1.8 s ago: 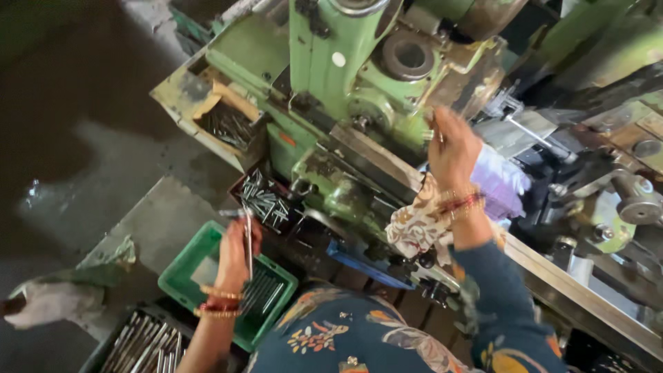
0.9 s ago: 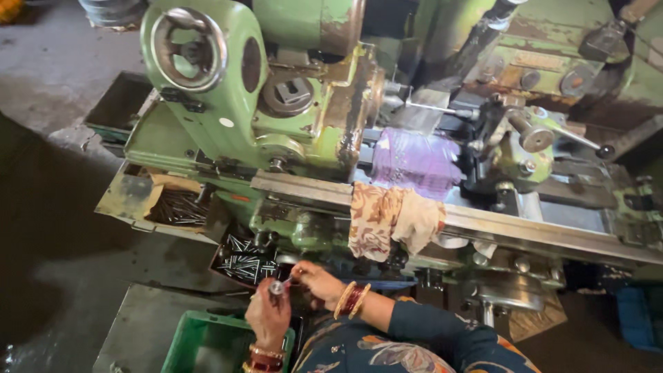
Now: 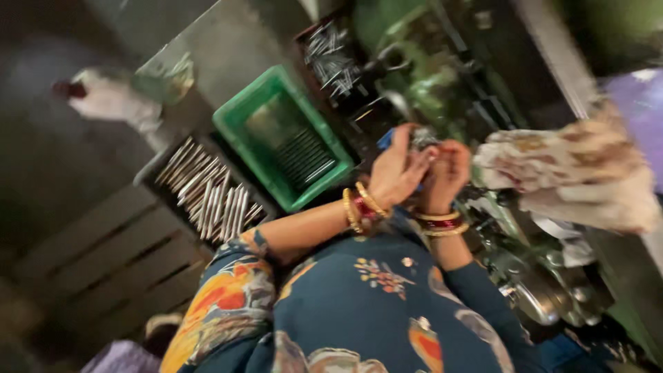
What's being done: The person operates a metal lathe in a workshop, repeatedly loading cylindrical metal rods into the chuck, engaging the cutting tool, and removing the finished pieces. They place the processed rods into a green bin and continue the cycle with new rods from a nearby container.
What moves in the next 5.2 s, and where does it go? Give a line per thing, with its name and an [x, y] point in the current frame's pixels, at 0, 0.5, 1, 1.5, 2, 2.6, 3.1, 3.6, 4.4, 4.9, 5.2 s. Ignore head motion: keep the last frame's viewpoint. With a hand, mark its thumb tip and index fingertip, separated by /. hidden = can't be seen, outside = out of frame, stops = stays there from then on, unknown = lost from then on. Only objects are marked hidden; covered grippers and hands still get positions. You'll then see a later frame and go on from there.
steel rod: hidden hidden hidden [291, 149] [460, 204] outside hidden outside outside outside outside
small metal clamp collar: [423, 139] [485, 185] [467, 183] [420, 165] [485, 167] outside hidden hidden hidden outside outside
left hand: [427, 154]/[414, 135] [353, 192]/[349, 194] [261, 205]/[256, 199] [300, 157]/[299, 147] [448, 163]/[455, 146] [583, 258]/[566, 240] outside outside outside outside outside
right hand: [445, 147]/[443, 146] [519, 197]/[521, 200] [504, 194]/[504, 197] [438, 176]/[431, 182] [463, 168]/[450, 172] [541, 239]/[516, 237] outside outside outside outside outside

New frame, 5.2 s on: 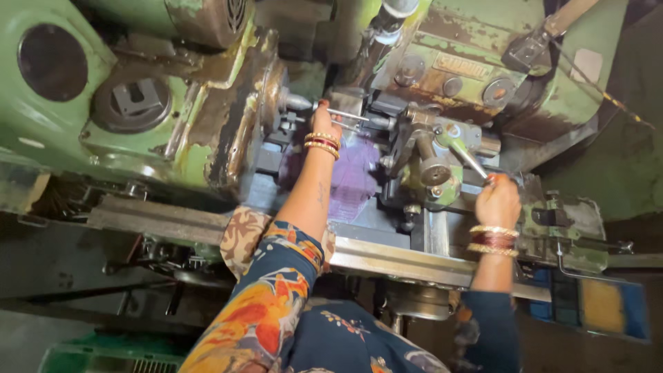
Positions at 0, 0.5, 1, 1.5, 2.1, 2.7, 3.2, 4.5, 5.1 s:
steel rod: [346, 126] [341, 123] hidden hidden [114, 368] outside [112, 340] [72, 324] [103, 319]
small metal clamp collar: hidden hidden [356, 122] [266, 176] [96, 334] [46, 344] [73, 310] [15, 303] [56, 296]
ball-tipped tailstock lever: [469, 160] [484, 157] stops
thin hex key: hidden hidden hidden [559, 316] [175, 163] [148, 180] [160, 339] [207, 320] [152, 357]
dark metal gauge: hidden hidden hidden hidden hidden hidden [124, 328] [175, 301] [119, 344]
left hand: [324, 95]/[326, 101] [319, 95]/[320, 102] [357, 145]/[351, 144] [268, 191]/[254, 174] [99, 345]/[108, 337] [53, 348]/[68, 340] [95, 304]/[125, 293] [35, 303]/[56, 294] [68, 297]/[102, 280]
right hand: [489, 181]/[491, 175] [497, 177]/[499, 161] [593, 311]/[598, 309] [572, 303]/[567, 304] [145, 156]/[136, 115] [138, 173]/[139, 172] [154, 324]/[123, 325] [198, 299]/[182, 299] [143, 334]/[118, 339]

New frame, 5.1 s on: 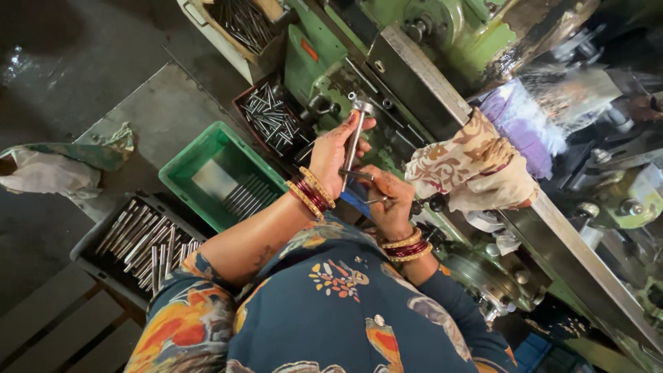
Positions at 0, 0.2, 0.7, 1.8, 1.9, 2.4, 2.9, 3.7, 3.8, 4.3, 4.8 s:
steel rod: [352, 148] [350, 148] [212, 132] [348, 184] [353, 185] [370, 179] [306, 179] hidden hidden hidden hidden
steel rod: hidden hidden hidden hidden hidden hidden hidden hidden [210, 251] [302, 173] [370, 221]
small metal clamp collar: [363, 107] [357, 106] [187, 94] [350, 182] [356, 183] [372, 179] [445, 179] [434, 190] [423, 186] [360, 173] [390, 189]
thin hex key: [377, 201] [376, 200] hidden [360, 181] [367, 183] hidden hidden hidden hidden hidden hidden
dark metal gauge: [357, 175] [356, 174] [454, 151] hidden hidden hidden hidden hidden hidden hidden hidden
left hand: [350, 114]/[365, 118] [349, 113]/[365, 118] [186, 100]/[196, 97] [351, 185]/[351, 168] [356, 189]/[358, 172] [370, 182]/[378, 165] [317, 183]/[307, 185] [212, 257]/[202, 249] [210, 254]/[207, 247] [293, 182]/[294, 175] [392, 195]/[395, 184]
right hand: [376, 180]/[366, 170] [374, 177]/[365, 171] [460, 152]/[462, 134] [366, 177]/[361, 184] [374, 181]/[369, 189] [383, 185]/[376, 191] [448, 192]/[451, 190] [440, 199]/[439, 202] [431, 193]/[429, 197] [369, 185]/[364, 189] [420, 194]/[411, 198]

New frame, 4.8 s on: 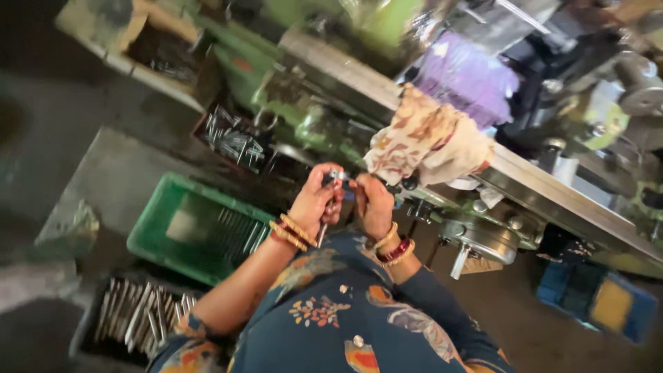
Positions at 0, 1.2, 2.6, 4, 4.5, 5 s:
steel rod: [523, 16] hidden [511, 31] [492, 53] [486, 52] [410, 65]
steel rod: [326, 216] outside [554, 3] [543, 17] [531, 10] [531, 10]
small metal clamp collar: [338, 177] outside [517, 14] [481, 15] [474, 6] [474, 6]
ball-tipped tailstock lever: outside outside [648, 102] [649, 101] outside outside
left hand: [339, 183]/[339, 171] [611, 1]/[576, 5] [517, 14]/[510, 27] [486, 4]/[491, 13] [493, 10]/[488, 22] [540, 62]/[529, 29]
right hand: [370, 171]/[363, 177] outside outside [658, 130]/[660, 127] outside [626, 236]/[626, 233]

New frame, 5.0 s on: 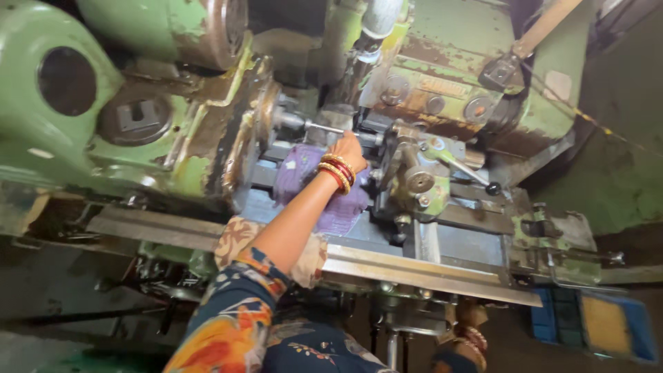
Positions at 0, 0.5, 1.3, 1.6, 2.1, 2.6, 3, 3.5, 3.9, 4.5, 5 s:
steel rod: [260, 188] [80, 272] [137, 368] [119, 371] [177, 367] hidden hidden hidden hidden hidden hidden
steel rod: hidden hidden hidden hidden hidden hidden outside [117, 337] [151, 355] [157, 371] [153, 370]
small metal clamp collar: hidden [80, 263] [172, 345] [206, 325] [258, 295] [298, 283] [262, 290] [175, 306] [158, 302] [173, 353] [156, 365]
left hand: [362, 162]/[344, 140] [88, 263]/[89, 259] [176, 352]/[168, 335] [174, 371]/[174, 349] [184, 361]/[180, 368] outside outside [124, 355]/[115, 336] [153, 313]/[157, 297] [175, 354]/[156, 356] [179, 363]/[150, 363]
right hand: [508, 290]/[510, 285] [344, 316]/[342, 308] [194, 330]/[192, 342] [190, 368]/outside [272, 291]/[277, 286] [316, 283]/[322, 284] [280, 289]/[286, 291] [195, 307]/[195, 317] [193, 299]/[193, 303] [200, 327]/[204, 353] [252, 310]/[246, 321]

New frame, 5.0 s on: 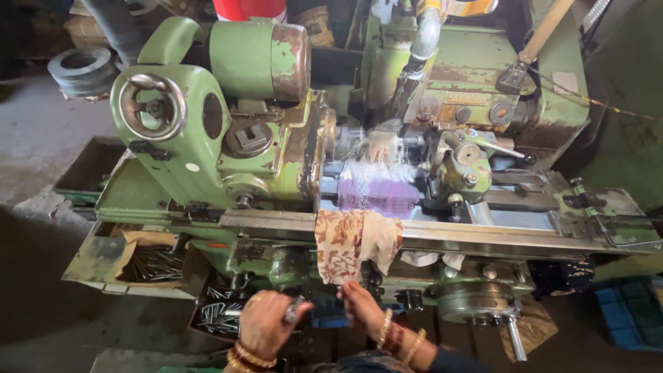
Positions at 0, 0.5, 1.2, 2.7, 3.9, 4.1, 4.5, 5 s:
steel rod: [290, 314] [298, 339] [348, 290] [391, 152] stops
small metal clamp collar: [292, 311] [299, 336] [349, 288] [379, 141] stops
ball-tipped tailstock lever: [503, 150] [503, 150] [503, 150] [493, 142] stops
thin hex key: hidden [366, 298] [396, 263] hidden hidden hidden hidden hidden
left hand: [309, 307]/[287, 310] [314, 328]/[296, 340] [363, 281]/[345, 288] [386, 138]/[389, 143] stops
right hand: [345, 286]/[340, 299] [361, 298]/[360, 307] [394, 270]/[394, 272] [517, 150]/[514, 145] [518, 152]/[513, 145] [518, 148]/[512, 144] stops

